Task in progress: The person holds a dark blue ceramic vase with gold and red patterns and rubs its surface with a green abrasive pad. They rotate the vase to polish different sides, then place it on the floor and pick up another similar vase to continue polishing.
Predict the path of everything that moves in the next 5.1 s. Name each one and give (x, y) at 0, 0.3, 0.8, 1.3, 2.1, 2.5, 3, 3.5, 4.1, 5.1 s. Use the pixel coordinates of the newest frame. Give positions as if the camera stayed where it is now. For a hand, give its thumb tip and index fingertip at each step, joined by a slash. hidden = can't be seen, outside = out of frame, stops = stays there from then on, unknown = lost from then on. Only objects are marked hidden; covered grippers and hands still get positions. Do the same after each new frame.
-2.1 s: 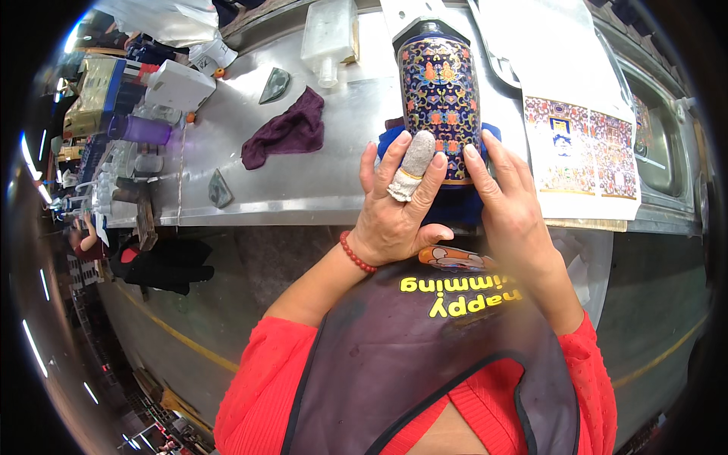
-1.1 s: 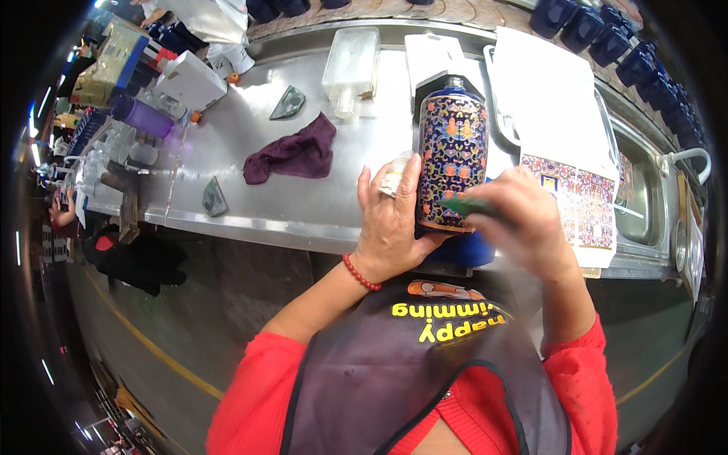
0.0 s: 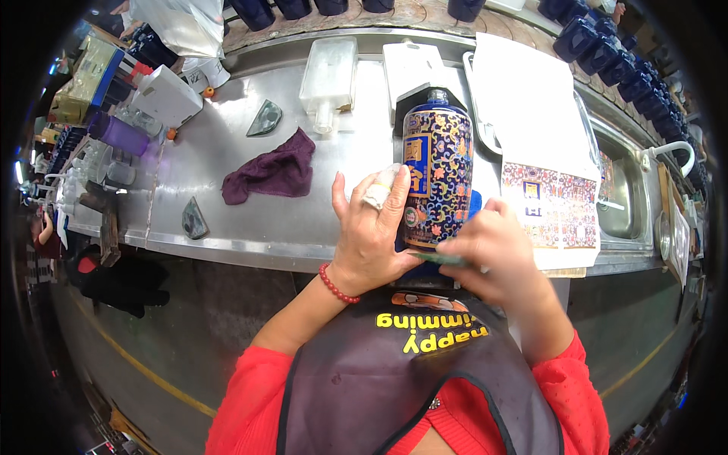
green scraper pad: (441, 259) (470, 200) (490, 200) (498, 204) (448, 181) (477, 151) (437, 263) (466, 150) (437, 275) (479, 229)
left hand: (433, 252)/(404, 169) (434, 252)/(402, 168) (435, 250)/(417, 176) (429, 244)/(462, 231) (418, 199)/(391, 119) (422, 248)/(394, 178) (427, 244)/(398, 168) (430, 251)/(396, 170) stops
right hand: (447, 253)/(440, 243) (468, 194)/(476, 190) (490, 188)/(488, 188) (500, 194)/(497, 191) (453, 187)/(452, 169) (472, 168)/(471, 149) (460, 249)/(450, 246) (470, 171)/(469, 154) (462, 255)/(448, 243) (471, 240)/(468, 223)

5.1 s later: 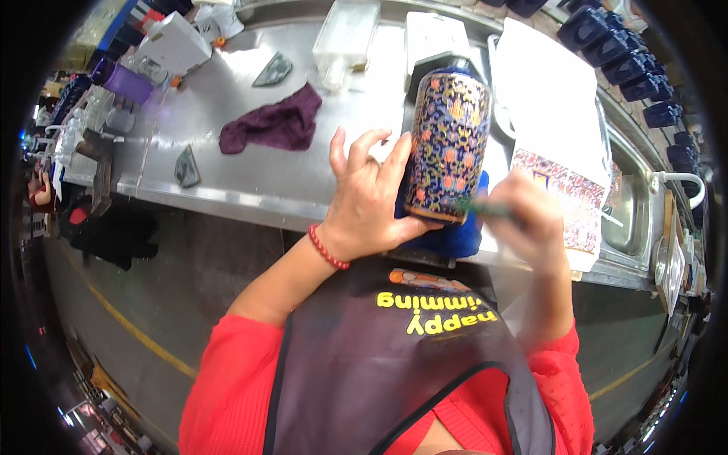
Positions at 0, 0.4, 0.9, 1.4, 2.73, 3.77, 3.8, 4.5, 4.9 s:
green scraper pad: (485, 208) (504, 118) (479, 217) (473, 205) (512, 203) (501, 211) stops
left hand: (431, 223)/(406, 137) (426, 220)/(406, 138) (436, 223)/(406, 138) (427, 228)/(439, 159) (445, 256)/(468, 203) (409, 227)/(423, 196) (410, 218)/(425, 187) (393, 220)/(420, 220) (397, 220)/(425, 215)
right hand: (474, 219)/(474, 200) (481, 144)/(485, 119) (473, 226)/(475, 209) (486, 213)/(488, 195) (512, 199)/(514, 198) (501, 208)/(501, 206) (503, 208)/(502, 205) (499, 213)/(500, 202) (499, 212)/(501, 204)

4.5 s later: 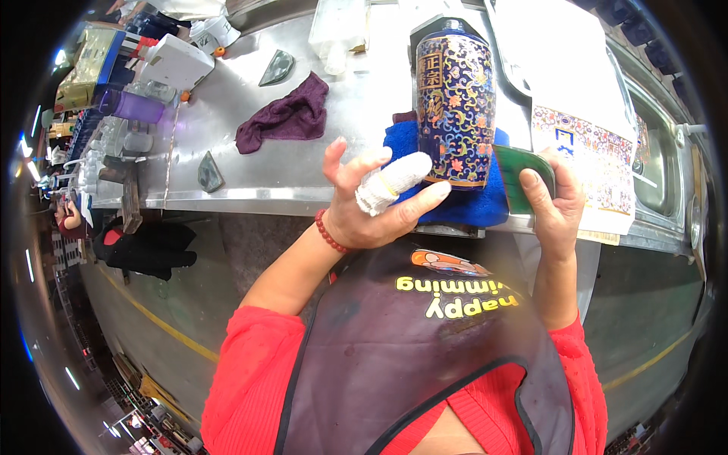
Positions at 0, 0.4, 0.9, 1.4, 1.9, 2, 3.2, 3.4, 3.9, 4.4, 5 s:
green scraper pad: (522, 176) (522, 177) (524, 180) (526, 181) (526, 186) (494, 190) (484, 194) (490, 191) (473, 204) (512, 189) (522, 187)
left hand: (414, 194)/(441, 190) (418, 193)/(445, 185) (430, 190)/(457, 188) (445, 201)/(470, 189) (457, 178)/(457, 101) (452, 176)/(449, 99) (430, 182)/(425, 106) (442, 184)/(449, 107) (437, 180)/(406, 99) (441, 182)/(412, 91) (422, 208)/(443, 176)
right hand: (523, 175)/(523, 163) (523, 174)/(524, 165) (524, 176)/(525, 170) (526, 180)/(528, 170) (517, 193)/(525, 177) (503, 201)/(507, 180) (485, 197)/(485, 178) (500, 200)/(504, 180) (486, 219)/(484, 207) (504, 195)/(511, 177) (517, 187)/(522, 176)

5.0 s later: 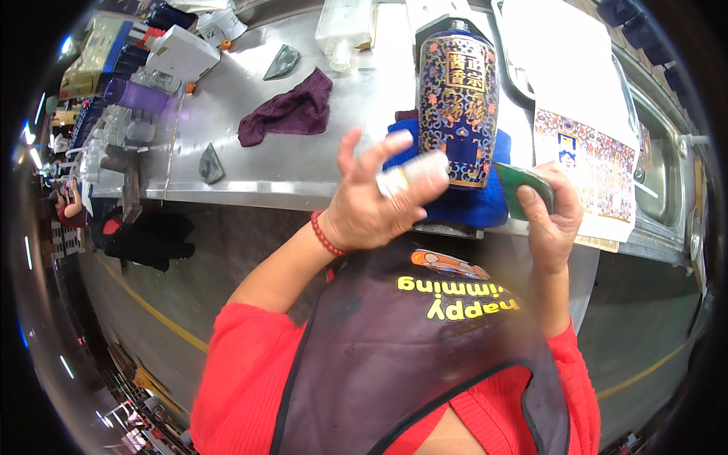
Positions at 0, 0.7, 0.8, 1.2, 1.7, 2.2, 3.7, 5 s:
green scraper pad: (522, 189) (531, 188) (532, 190) (534, 192) (533, 191) (505, 196) (511, 194) (517, 192)
left hand: (422, 206)/(443, 175) (419, 204)/(457, 202) (437, 205)/(474, 202) (428, 207)/(459, 206) (430, 180)/(442, 123) (452, 184)/(439, 108) (444, 183)/(428, 108) (459, 207)/(474, 177)
right hand: (517, 189)/(523, 178) (531, 185)/(533, 176) (533, 185)/(535, 177) (538, 187)/(539, 179) (535, 183)/(534, 175) (502, 192)/(504, 181) (510, 187)/(513, 178) (516, 187)/(515, 180)

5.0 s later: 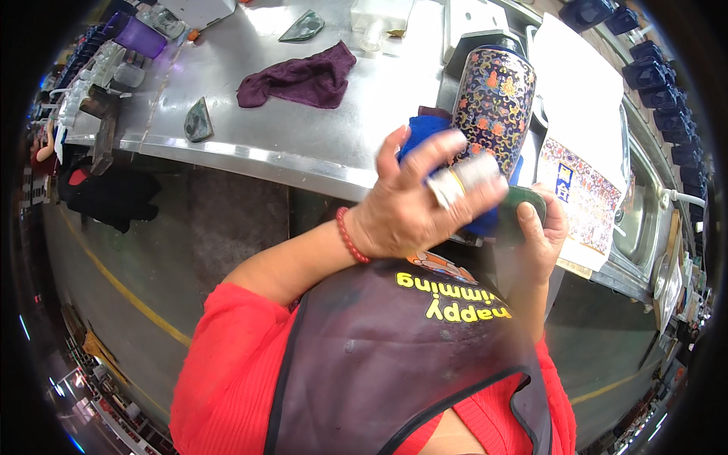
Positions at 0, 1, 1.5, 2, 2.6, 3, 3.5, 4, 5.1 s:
green scraper pad: (521, 209) (509, 215) (535, 193) hidden hidden hidden hidden hidden hidden
left hand: (468, 213)/(492, 188) (466, 186)/(484, 124) (472, 150)/(471, 90) (494, 167)/(488, 82) (500, 149)/(489, 66) (502, 141)/(490, 61) (505, 138)/(489, 55) (503, 137)/(482, 51) (494, 176)/(484, 73)
right hand: (521, 204)/(521, 198) (513, 206)/(512, 198) (536, 194)/(542, 170) (492, 146)/(509, 98) (497, 131)/(513, 85) (502, 122)/(517, 76) (501, 117)/(519, 73) (502, 118)/(521, 73) (492, 145)/(514, 94)

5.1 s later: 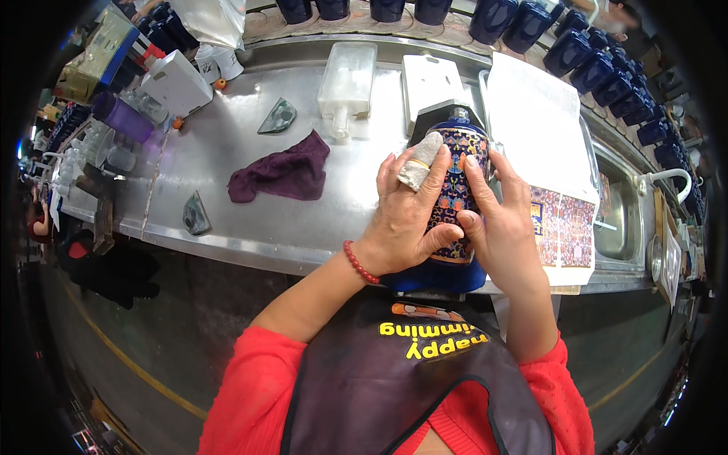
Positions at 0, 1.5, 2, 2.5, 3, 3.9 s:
left hand: (461, 243)/(440, 149) (462, 244)/(481, 161) (433, 325)/(455, 274) (429, 300)/(441, 243) (437, 96)/(466, 118) (428, 165)/(421, 126)
right hand: (457, 214)/(469, 162) (474, 198)/(496, 147) (476, 236)/(496, 182) (455, 259)/(492, 207) (450, 252)/(491, 204) (446, 253)/(486, 205)

